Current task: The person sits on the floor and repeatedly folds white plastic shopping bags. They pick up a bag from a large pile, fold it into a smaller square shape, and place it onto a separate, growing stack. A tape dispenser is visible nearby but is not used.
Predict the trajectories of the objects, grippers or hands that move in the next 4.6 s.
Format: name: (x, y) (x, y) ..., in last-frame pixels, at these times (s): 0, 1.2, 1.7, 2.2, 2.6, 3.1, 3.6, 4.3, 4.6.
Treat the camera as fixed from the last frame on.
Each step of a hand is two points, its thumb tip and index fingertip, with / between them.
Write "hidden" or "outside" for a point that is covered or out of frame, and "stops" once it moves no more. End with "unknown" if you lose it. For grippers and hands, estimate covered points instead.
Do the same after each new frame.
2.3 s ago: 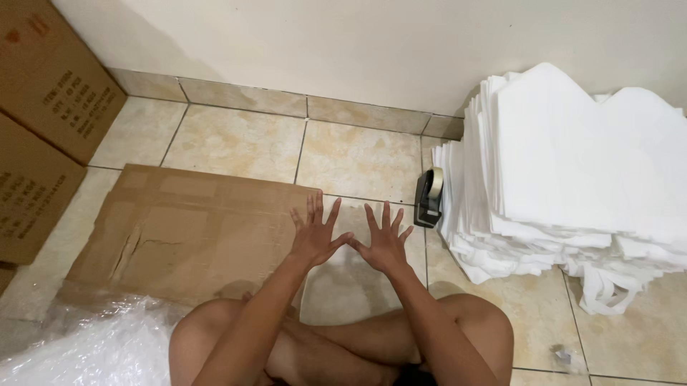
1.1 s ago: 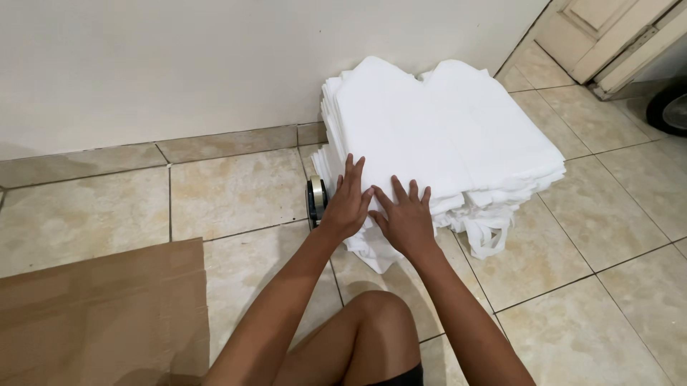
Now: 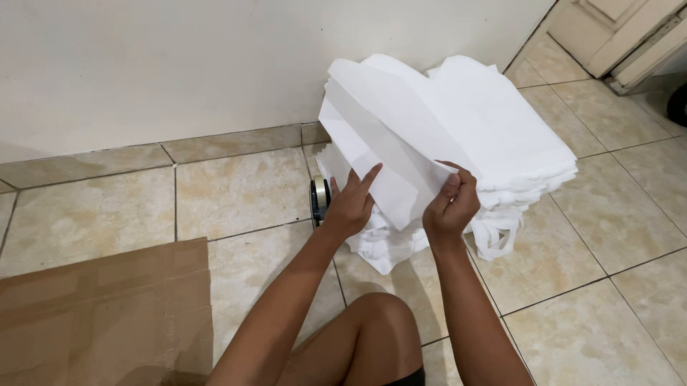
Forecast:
white tote bag: (399, 134) (412, 130) (411, 147) (479, 204) (342, 281) (236, 297) (226, 289) (220, 279) (216, 280)
left hand: (370, 201)/(380, 172) (414, 183)/(410, 174) (419, 211)/(425, 195) (415, 254)/(422, 229) (341, 345)/(286, 318) (201, 287)/(198, 275) (200, 311)/(187, 294) (198, 306)/(186, 291) (197, 304)/(190, 292)
right hand: (458, 182)/(449, 174) (453, 203)/(465, 171) (473, 203)/(465, 197) (619, 214)/(628, 219) (418, 247)/(400, 218) (238, 204)/(225, 189) (278, 305)/(279, 272) (278, 281)/(287, 269) (278, 282)/(285, 266)

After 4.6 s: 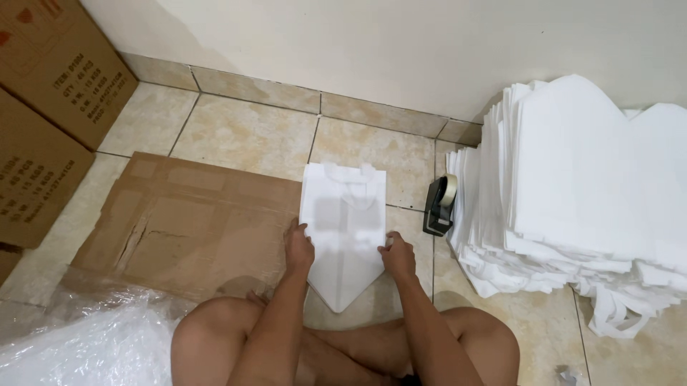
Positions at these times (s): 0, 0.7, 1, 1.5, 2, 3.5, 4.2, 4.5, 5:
white tote bag: (343, 231) (344, 231) (352, 230) (357, 224) stops
white tote bag: (577, 168) (577, 168) (577, 168) (577, 168) (577, 168) (581, 171) (665, 170) outside outside
left hand: (310, 243)/(306, 230) (319, 249)/(316, 239) (330, 245)/(329, 235) (348, 252)/(350, 241) (352, 262)/(353, 248) (425, 241)/(419, 224) (548, 259)/(559, 234) (563, 237)/(562, 217) (512, 207)/(505, 197)
right hand: (380, 255)/(389, 244) (385, 251)/(393, 242) (395, 243)/(397, 236) (513, 233)/(536, 212) (528, 235)/(534, 218) (537, 252)/(547, 229) outside outside outside

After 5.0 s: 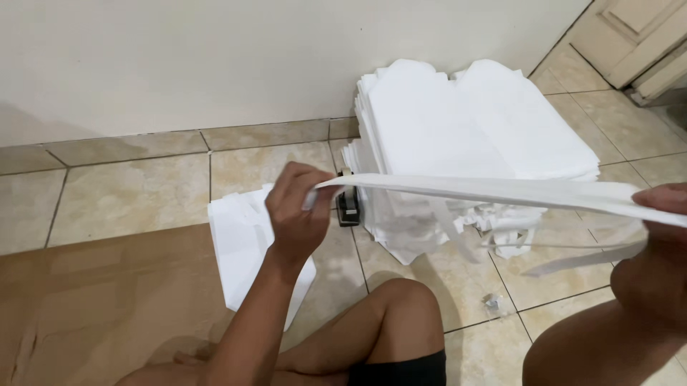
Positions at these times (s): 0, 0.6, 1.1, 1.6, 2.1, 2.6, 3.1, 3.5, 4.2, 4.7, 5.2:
white tote bag: (242, 247) (242, 247) (242, 247) (242, 247) (223, 199) (197, 260) (219, 293) hidden hidden hidden hidden
white tote bag: (494, 193) (302, 259) (282, 264) (267, 272) (262, 271) (260, 255) (270, 259) (268, 264) (268, 261) (264, 251) (264, 251)
left hand: (336, 185)/(327, 180) (254, 266)/(250, 272) (241, 272)/(249, 256) (239, 229)/(248, 214) (245, 212)/(243, 197) (230, 183)/(229, 184) (214, 227)/(201, 225) (225, 256)/(213, 247) (226, 261)/(220, 251) (340, 209)/(338, 199) (405, 198)/(414, 185)
right hand: (667, 202)/(635, 211) (379, 204)/(367, 192) (287, 197)/(281, 189) (267, 225)/(258, 212) (260, 233)/(251, 224) (225, 200)/(229, 185) (304, 242)/(320, 233) (307, 257)/(318, 249) (306, 254)/(318, 249) (355, 213)/(356, 207) (410, 211)/(410, 187)

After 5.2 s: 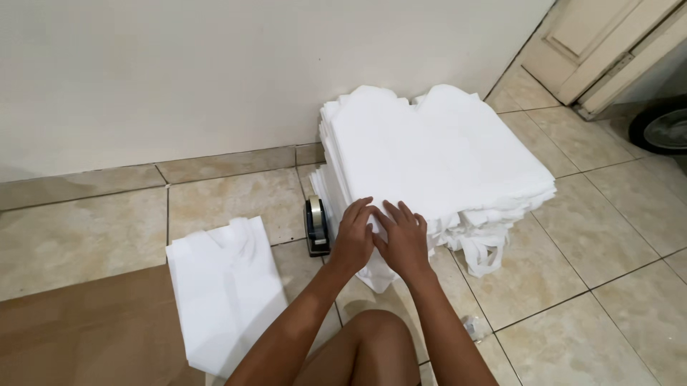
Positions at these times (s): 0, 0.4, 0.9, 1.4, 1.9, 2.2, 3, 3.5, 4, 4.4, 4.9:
white tote bag: (228, 292) (228, 292) (228, 292) (228, 292) (228, 292) (228, 292) (228, 292) (228, 292) (228, 292) (228, 292) (224, 276)
white tote bag: (389, 152) (394, 153) (407, 153) (399, 157) (418, 151) (463, 166) (363, 265) (246, 354) (247, 366) (249, 363) (244, 346)
left hand: (370, 230)/(378, 216) (374, 216)/(363, 198) (369, 225)/(369, 197) (389, 222)/(378, 216) (390, 225)/(395, 218) (388, 226)/(395, 218) (342, 293)/(335, 250) (215, 297)/(224, 283) (193, 300)/(216, 268) (208, 282)/(231, 254) (220, 250)/(225, 238)
right hand: (376, 243)/(375, 218) (396, 214)/(388, 208) (421, 209)/(411, 194) (410, 225)/(404, 205) (485, 199)/(480, 184) (561, 212)/(560, 197) (393, 284)/(374, 262) (279, 277)/(259, 263) (272, 299)/(246, 296) (263, 306)/(242, 305) (257, 290)/(238, 290)

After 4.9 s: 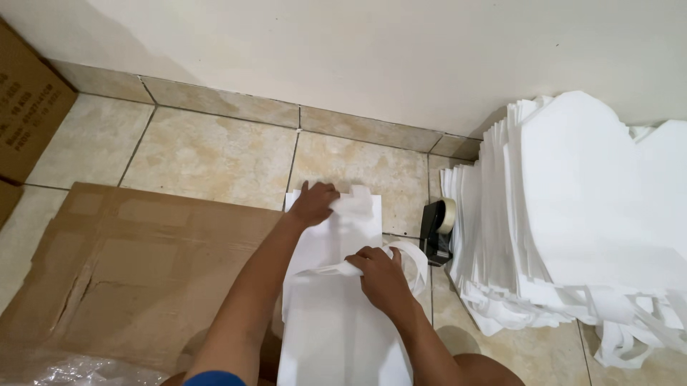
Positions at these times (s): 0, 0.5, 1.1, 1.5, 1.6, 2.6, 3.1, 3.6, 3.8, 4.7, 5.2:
white tote bag: (341, 327) (331, 274) (330, 274) (335, 273) (334, 270) (341, 262) stops
white tote bag: (590, 193) (590, 193) (590, 193) (590, 193) (590, 193) (590, 193) (590, 193) (612, 194) (618, 195) outside outside
left hand: (333, 212)/(340, 202) (342, 174)/(343, 170) (325, 173)/(326, 166) (306, 190)/(297, 176) (305, 202)/(295, 184) (370, 218)/(373, 206) (527, 251)/(528, 231) (532, 251)/(546, 234) (535, 247)/(549, 234) (561, 266)/(561, 248) (593, 266)/(568, 242)
right hand: (370, 277)/(350, 267) (336, 206)/(330, 193) (317, 209)/(323, 187) (378, 227)/(391, 216) (373, 233)/(386, 220) (404, 249)/(402, 235) (562, 278)/(565, 265) (572, 283)/(570, 260) (599, 278)/(596, 258) outside outside

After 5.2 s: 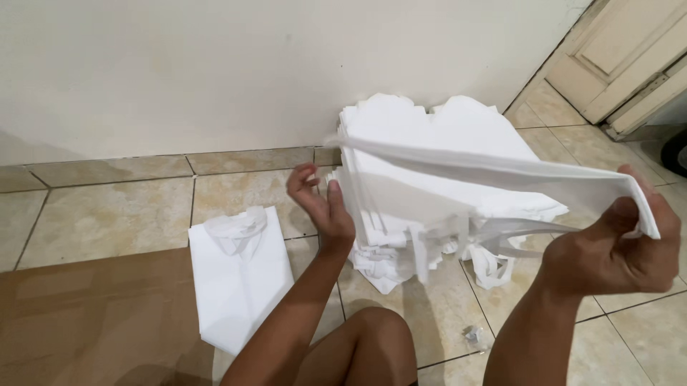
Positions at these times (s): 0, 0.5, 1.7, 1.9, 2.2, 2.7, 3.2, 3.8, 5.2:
white tote bag: (240, 279) (240, 279) (240, 279) (240, 279) (240, 279) (233, 262) (214, 248) hidden hidden
white tote bag: (499, 177) (311, 280) (232, 324) (236, 319) (245, 313) (246, 316) (251, 317) (247, 291) (259, 274)
left hand: (335, 191)/(315, 181) (290, 275)/(291, 248) (210, 273)/(225, 229) (223, 267)/(240, 231) (227, 253)/(249, 236) (224, 256)/(241, 242) (227, 237)/(227, 223) (220, 206)/(216, 198) (218, 287)/(213, 269)
right hand: (637, 203)/(630, 191) (331, 255)/(307, 247) (285, 294)/(264, 284) (297, 281)/(270, 271) (292, 264)/(271, 261) (276, 263)/(259, 255) (273, 258)/(257, 254) (216, 232)/(220, 217) (284, 268)/(300, 253)

